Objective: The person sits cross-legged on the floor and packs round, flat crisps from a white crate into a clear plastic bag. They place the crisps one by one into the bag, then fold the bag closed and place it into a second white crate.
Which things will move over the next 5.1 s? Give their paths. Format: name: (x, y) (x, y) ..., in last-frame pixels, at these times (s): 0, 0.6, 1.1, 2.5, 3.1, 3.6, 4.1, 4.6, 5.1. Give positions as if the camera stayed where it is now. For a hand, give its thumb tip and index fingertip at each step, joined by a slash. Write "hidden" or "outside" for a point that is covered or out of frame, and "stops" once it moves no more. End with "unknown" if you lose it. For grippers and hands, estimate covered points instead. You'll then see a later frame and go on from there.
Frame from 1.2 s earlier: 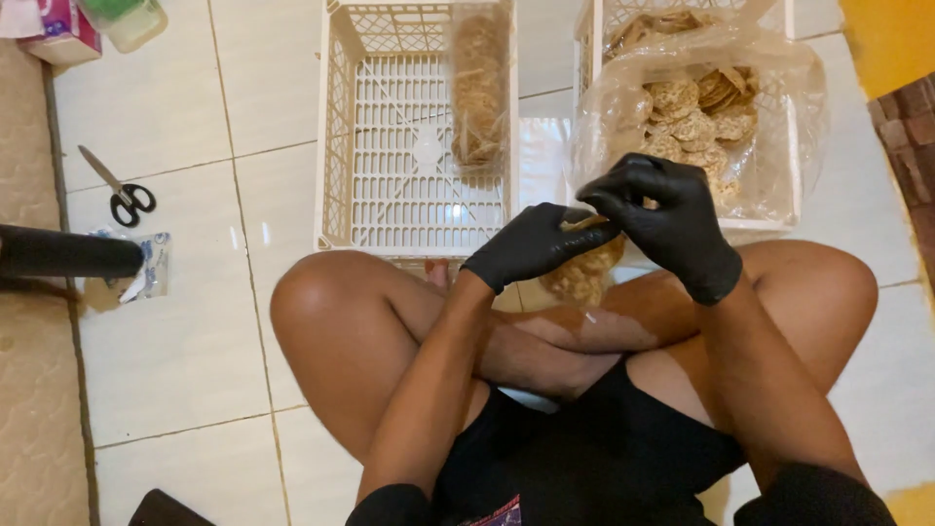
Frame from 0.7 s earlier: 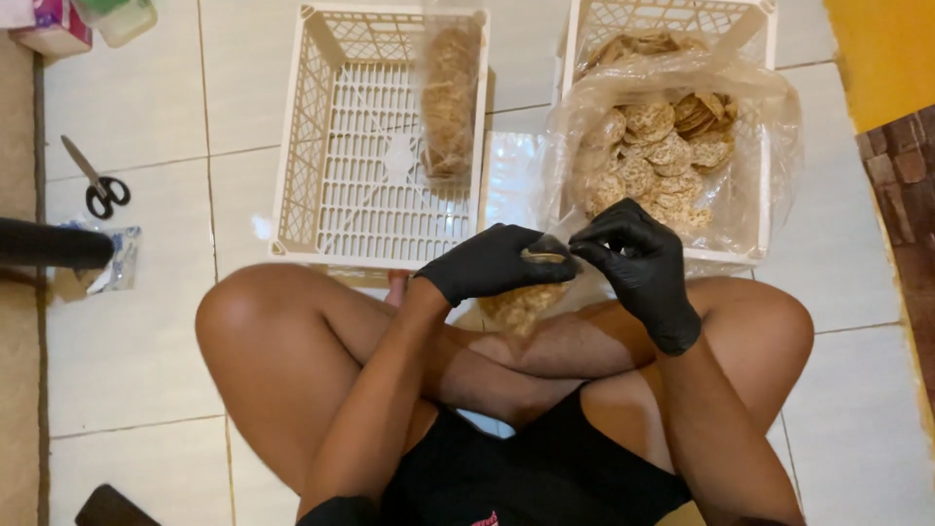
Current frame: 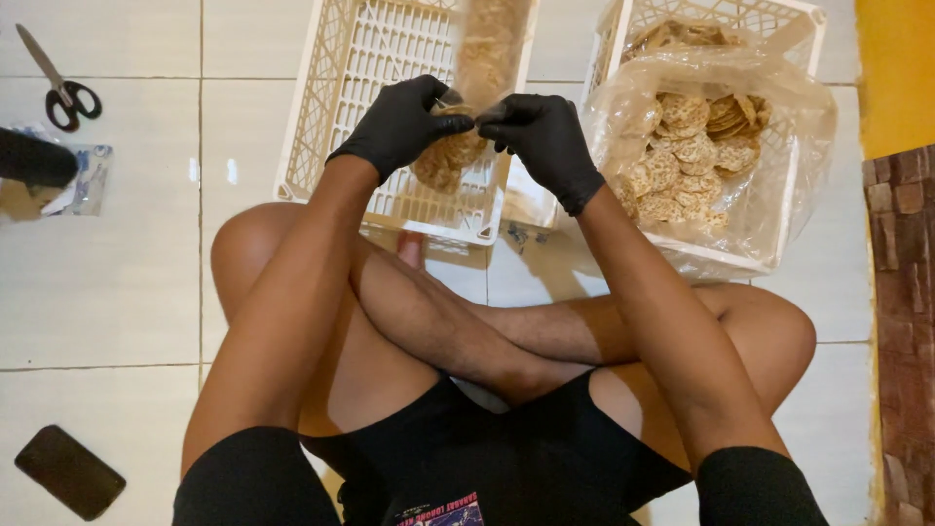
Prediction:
small clear plastic bag of crisps: (450, 148) (476, 135) (476, 131) (488, 112) (488, 110) (494, 113) stops
left hand: (470, 122)/(453, 106) (484, 183)/(441, 141) (493, 169)/(447, 123) (497, 147)/(451, 95) (489, 146)/(451, 93) (471, 145)/(471, 137) (490, 121)/(488, 97) (497, 125)/(493, 112) (474, 83)/(452, 47)
right hand: (480, 130)/(480, 122) (500, 127)/(501, 123) (491, 134)/(507, 105) (516, 105)/(540, 65) (507, 114)/(504, 109) (539, 90)/(534, 74) (529, 102)/(541, 64) (519, 71)/(535, 48) (520, 82)/(520, 84)

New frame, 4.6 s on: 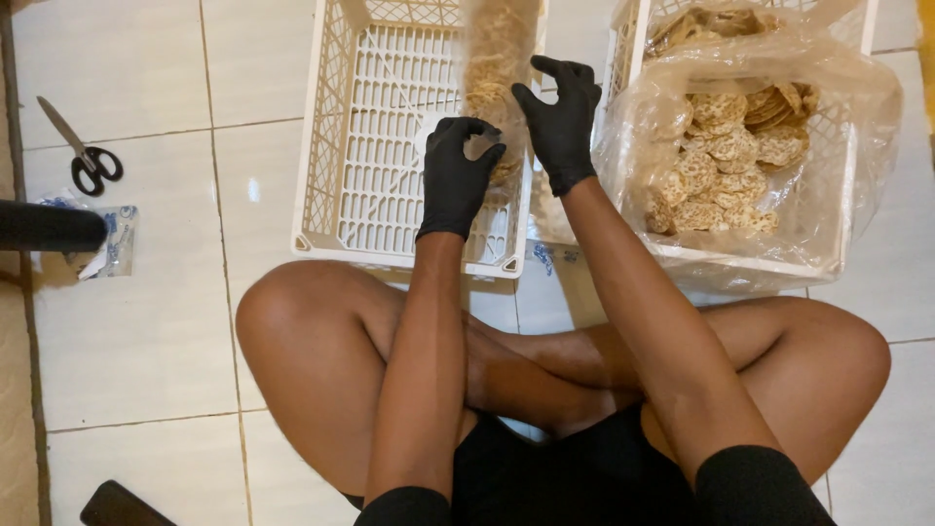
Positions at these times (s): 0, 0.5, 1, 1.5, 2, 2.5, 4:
small clear plastic bag of crisps: (495, 124) (497, 125) (511, 125) (513, 116) (522, 115) stops
left hand: (499, 148)/(493, 135) (472, 103)/(445, 69) (482, 111)/(490, 102) (509, 85)/(484, 29) (502, 93)/(523, 74) (504, 79)/(518, 67) (508, 88)/(521, 77)
right hand: (517, 87)/(532, 60) (519, 99)/(519, 101) (543, 59)/(543, 51) (539, 94)/(528, 86) (552, 23)/outside (542, 48)/(538, 45) outside

